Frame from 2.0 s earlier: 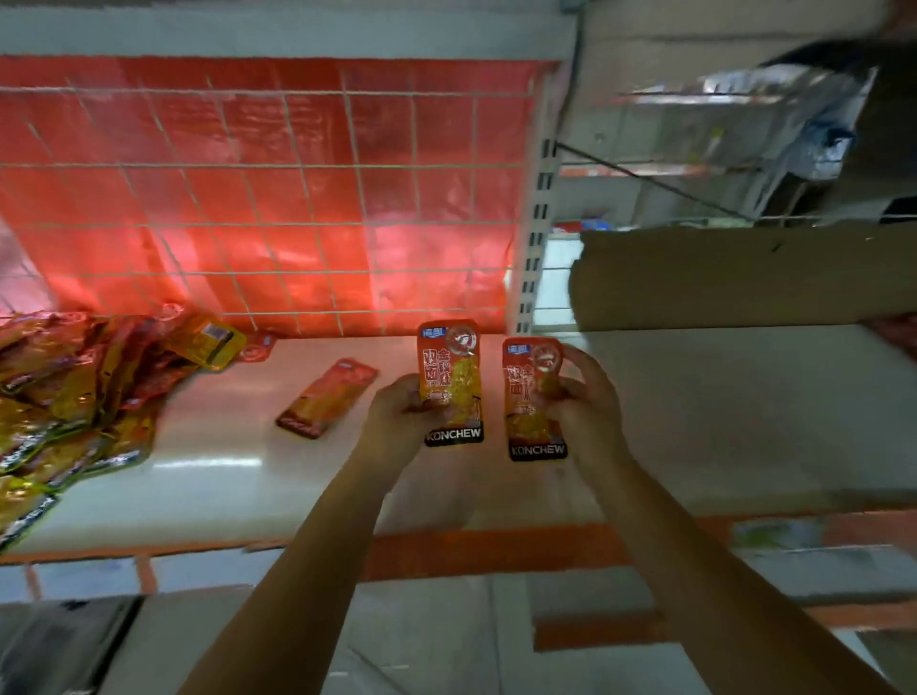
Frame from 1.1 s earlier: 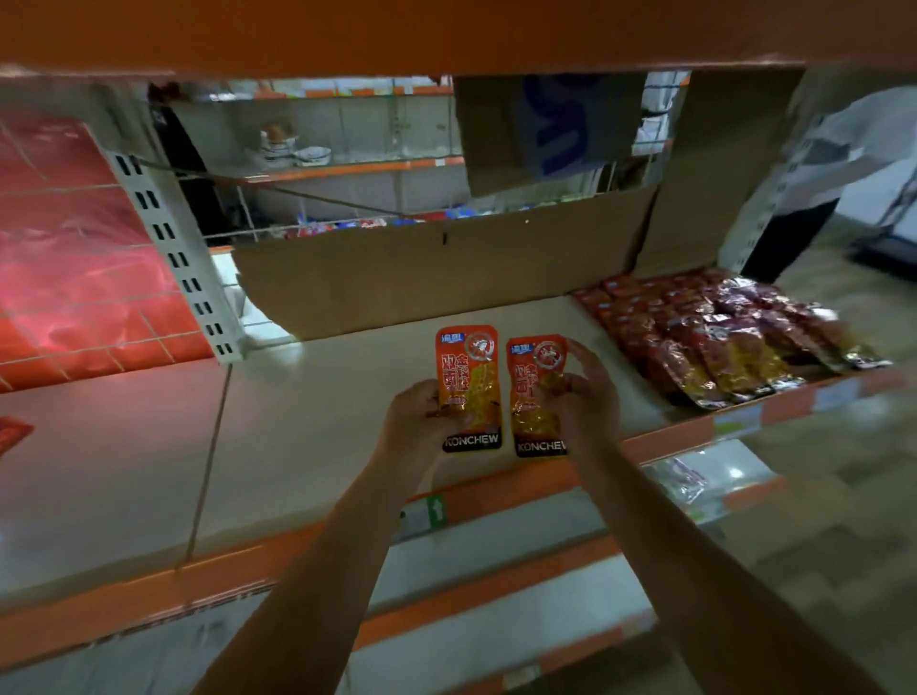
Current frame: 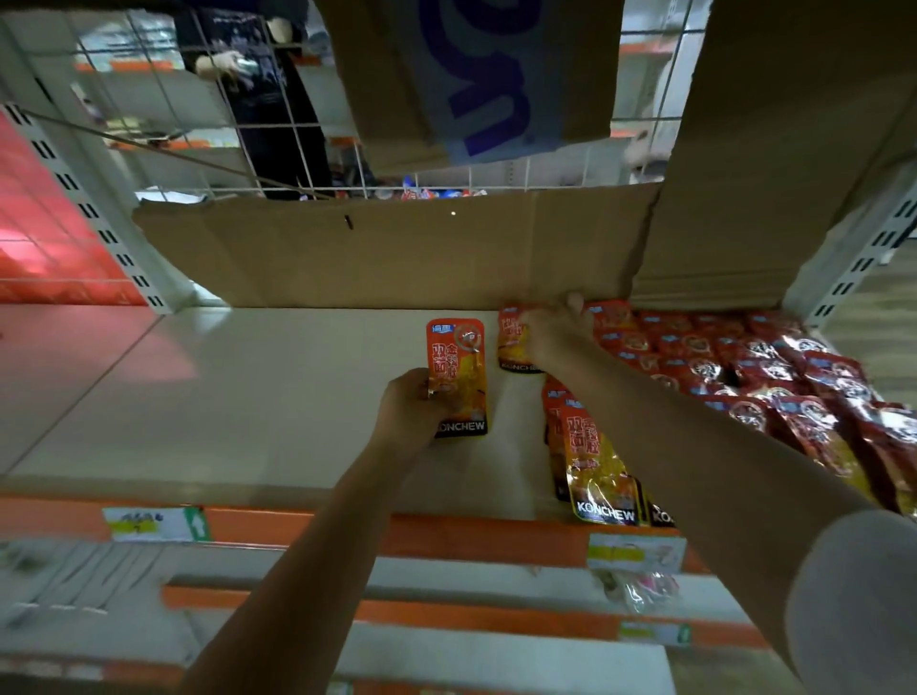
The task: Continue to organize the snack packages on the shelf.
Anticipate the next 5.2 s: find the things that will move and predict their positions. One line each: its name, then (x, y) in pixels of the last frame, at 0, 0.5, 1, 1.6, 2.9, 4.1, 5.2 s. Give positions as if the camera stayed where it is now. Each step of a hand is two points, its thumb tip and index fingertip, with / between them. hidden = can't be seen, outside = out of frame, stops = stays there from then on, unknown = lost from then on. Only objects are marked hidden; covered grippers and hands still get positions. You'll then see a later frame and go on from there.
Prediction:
red and yellow KONCHEW snack packet: (457, 377) (469, 368) (517, 360) stops
red and yellow KONCHEW snack packet: (517, 338) (520, 341) (520, 317) (520, 317) hidden hidden hidden
red and yellow KONCHEW snack packet: (12, 349) (12, 349) (12, 349) (12, 349) (12, 349) outside (0, 354)
left hand: (457, 404)/(455, 383) (472, 393)/(472, 374) (513, 369)/(511, 367) (494, 357)/(472, 349) outside outside outside
right hand: (536, 337)/(529, 327) (541, 341)/(524, 309) (591, 335)/(592, 290) (559, 352)/(548, 307) outside outside outside

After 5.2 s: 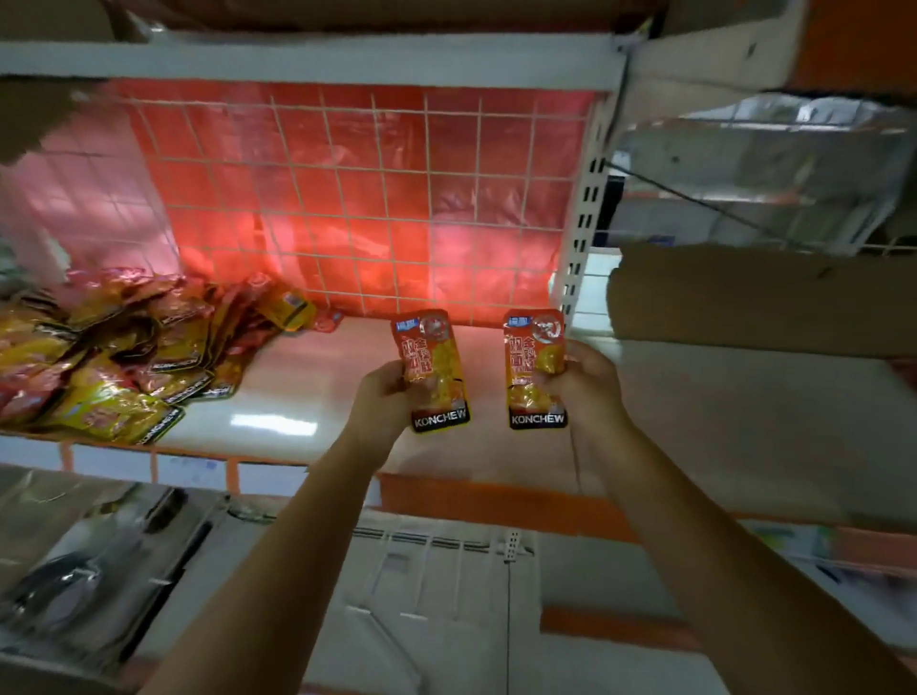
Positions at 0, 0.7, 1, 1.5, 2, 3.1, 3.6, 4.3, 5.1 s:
red and yellow KONCHEW snack packet: (534, 368) (876, 448) outside outside outside hidden hidden hidden hidden
red and yellow KONCHEW snack packet: (431, 370) (727, 427) outside outside outside outside stops
left hand: (432, 388)/(435, 372) (739, 449)/(728, 429) outside outside outside (907, 417)/(855, 404) (534, 418)/(509, 410) (186, 386)/(183, 370) (194, 354)/(174, 352)
right hand: (527, 383)/(535, 349) (841, 456)/(861, 439) outside outside outside (911, 429)/(866, 406) (572, 416)/(543, 397) (250, 358)/(241, 354) (195, 353)/(196, 351)

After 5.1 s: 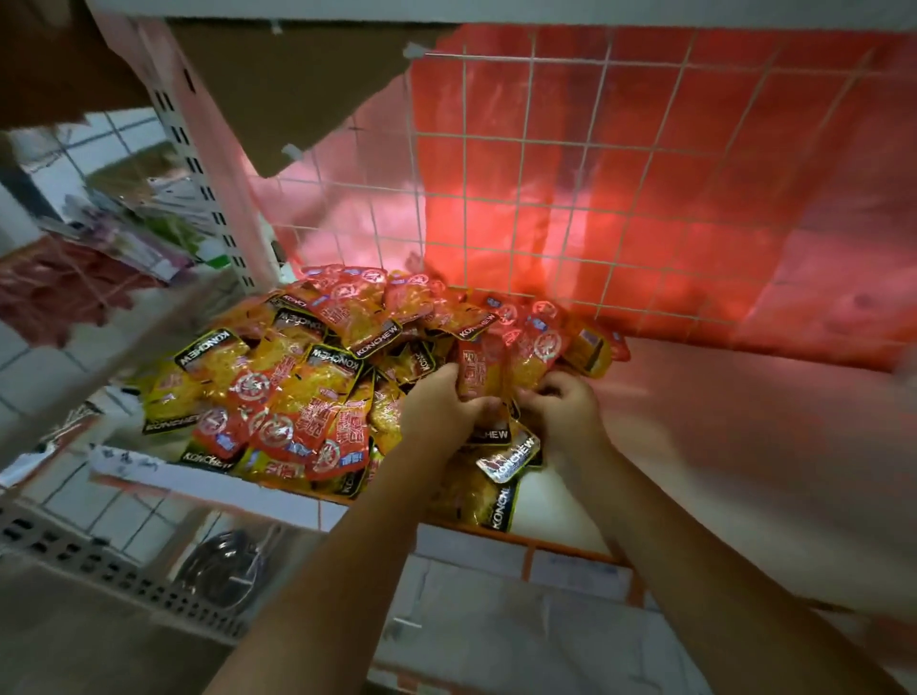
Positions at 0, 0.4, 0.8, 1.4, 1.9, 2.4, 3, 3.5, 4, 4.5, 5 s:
red and yellow KONCHEW snack packet: (484, 384) (540, 413) (797, 444) outside outside outside outside outside outside stops
red and yellow KONCHEW snack packet: (532, 364) (603, 399) (848, 421) outside outside outside outside hidden hidden hidden hidden
left hand: (500, 395)/(467, 389) (546, 429)/(520, 410) (767, 471)/(768, 443) outside outside outside outside outside outside outside (697, 530)/(658, 503)
right hand: (508, 396)/(512, 395) (609, 417)/(630, 412) (843, 457)/(855, 408) outside outside outside outside outside outside outside (772, 516)/(725, 483)

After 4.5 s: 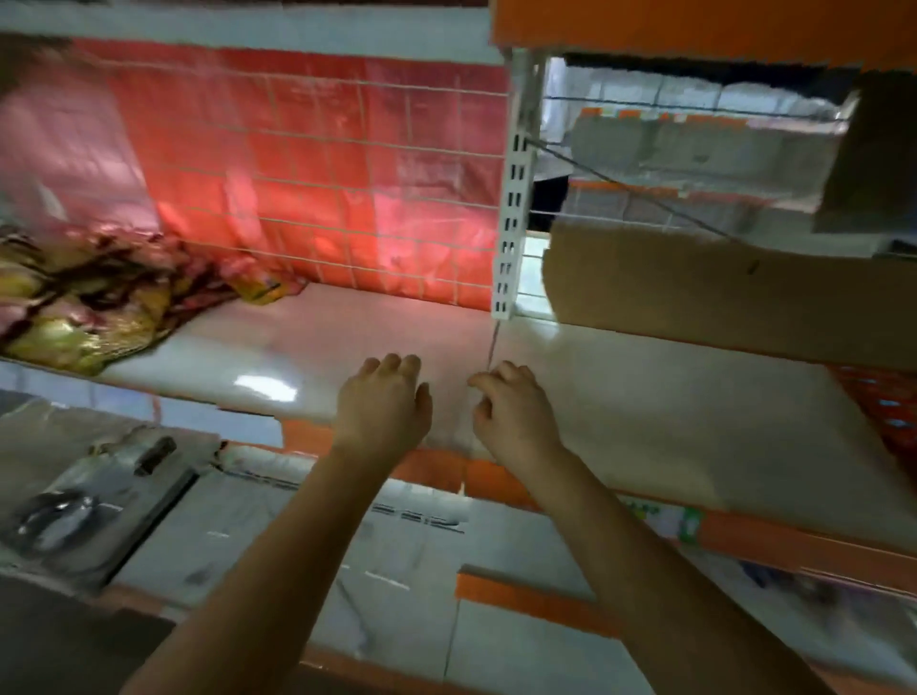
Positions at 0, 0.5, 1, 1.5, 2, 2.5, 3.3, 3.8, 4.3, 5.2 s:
red and yellow KONCHEW snack packet: hidden hidden (137, 329) (133, 338) (112, 307) (314, 335) (463, 396) (706, 435) (800, 433) (809, 410)
red and yellow KONCHEW snack packet: hidden hidden hidden (113, 284) (111, 285) (316, 309) (509, 386) (829, 450) outside (879, 384)
left hand: (419, 376)/(409, 359) (171, 355)/(168, 346) (134, 324)/(111, 313) (143, 339)/(111, 317) (127, 322)/(107, 268) (322, 352)/(320, 308) (468, 404)/(470, 373) (706, 445)/(711, 413) (812, 437)/(792, 406) (804, 415)/(796, 391)
right hand: (476, 395)/(460, 369) (260, 363)/(252, 348) (160, 301)/(170, 300) (152, 321)/(159, 310) (188, 321)/(198, 308) (356, 343)/(366, 321) (530, 378)/(526, 377) (762, 431)/(762, 432) (877, 402)/(915, 337) (855, 377)/(836, 372)

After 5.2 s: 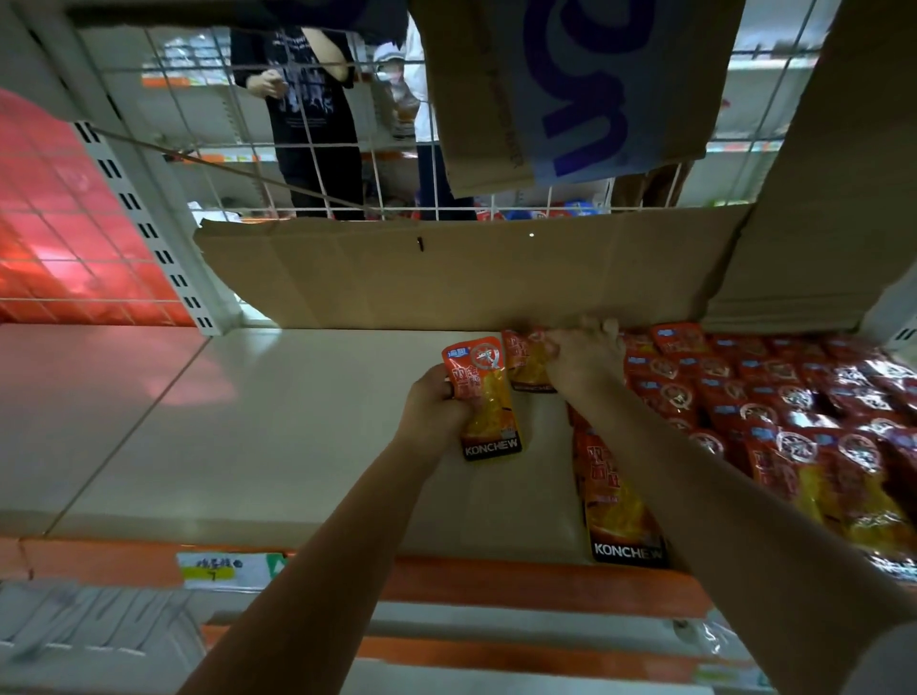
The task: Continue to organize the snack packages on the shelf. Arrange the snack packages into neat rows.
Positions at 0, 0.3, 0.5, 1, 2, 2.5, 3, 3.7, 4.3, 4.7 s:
red and yellow KONCHEW snack packet: (483, 397) (521, 388) (532, 393) (541, 389) stops
left hand: (478, 403)/(477, 375) (527, 370)/(522, 381) (529, 375)/(501, 369) (556, 384)/(523, 338) (209, 410)/(211, 390) outside outside outside outside outside
right hand: (552, 348)/(548, 342) (571, 378)/(579, 363) (594, 377)/(591, 347) (605, 371)/(602, 343) (271, 398)/(262, 364) outside outside outside outside outside

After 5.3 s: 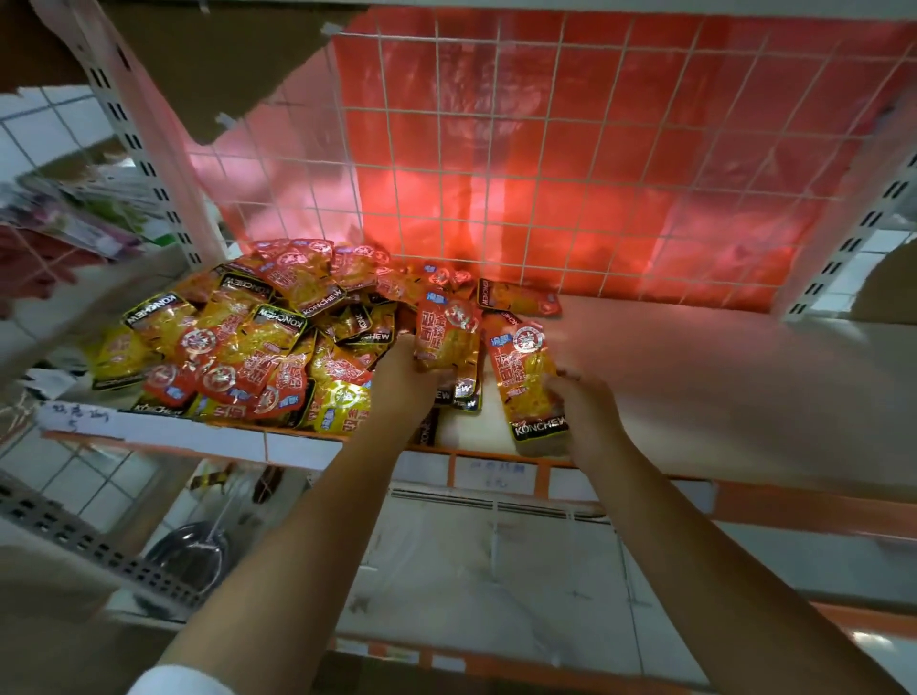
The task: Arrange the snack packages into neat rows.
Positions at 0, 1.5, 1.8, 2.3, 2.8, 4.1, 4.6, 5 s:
red and yellow KONCHEW snack packet: (446, 344) outside outside outside outside outside hidden hidden
red and yellow KONCHEW snack packet: (524, 378) outside outside outside outside hidden hidden hidden
left hand: (456, 370)/(439, 356) outside outside outside outside outside (830, 427)/(790, 424) (553, 398)/(532, 390)
right hand: (539, 381)/(534, 375) outside outside outside outside outside (864, 417)/(817, 381) (606, 383)/(574, 362)

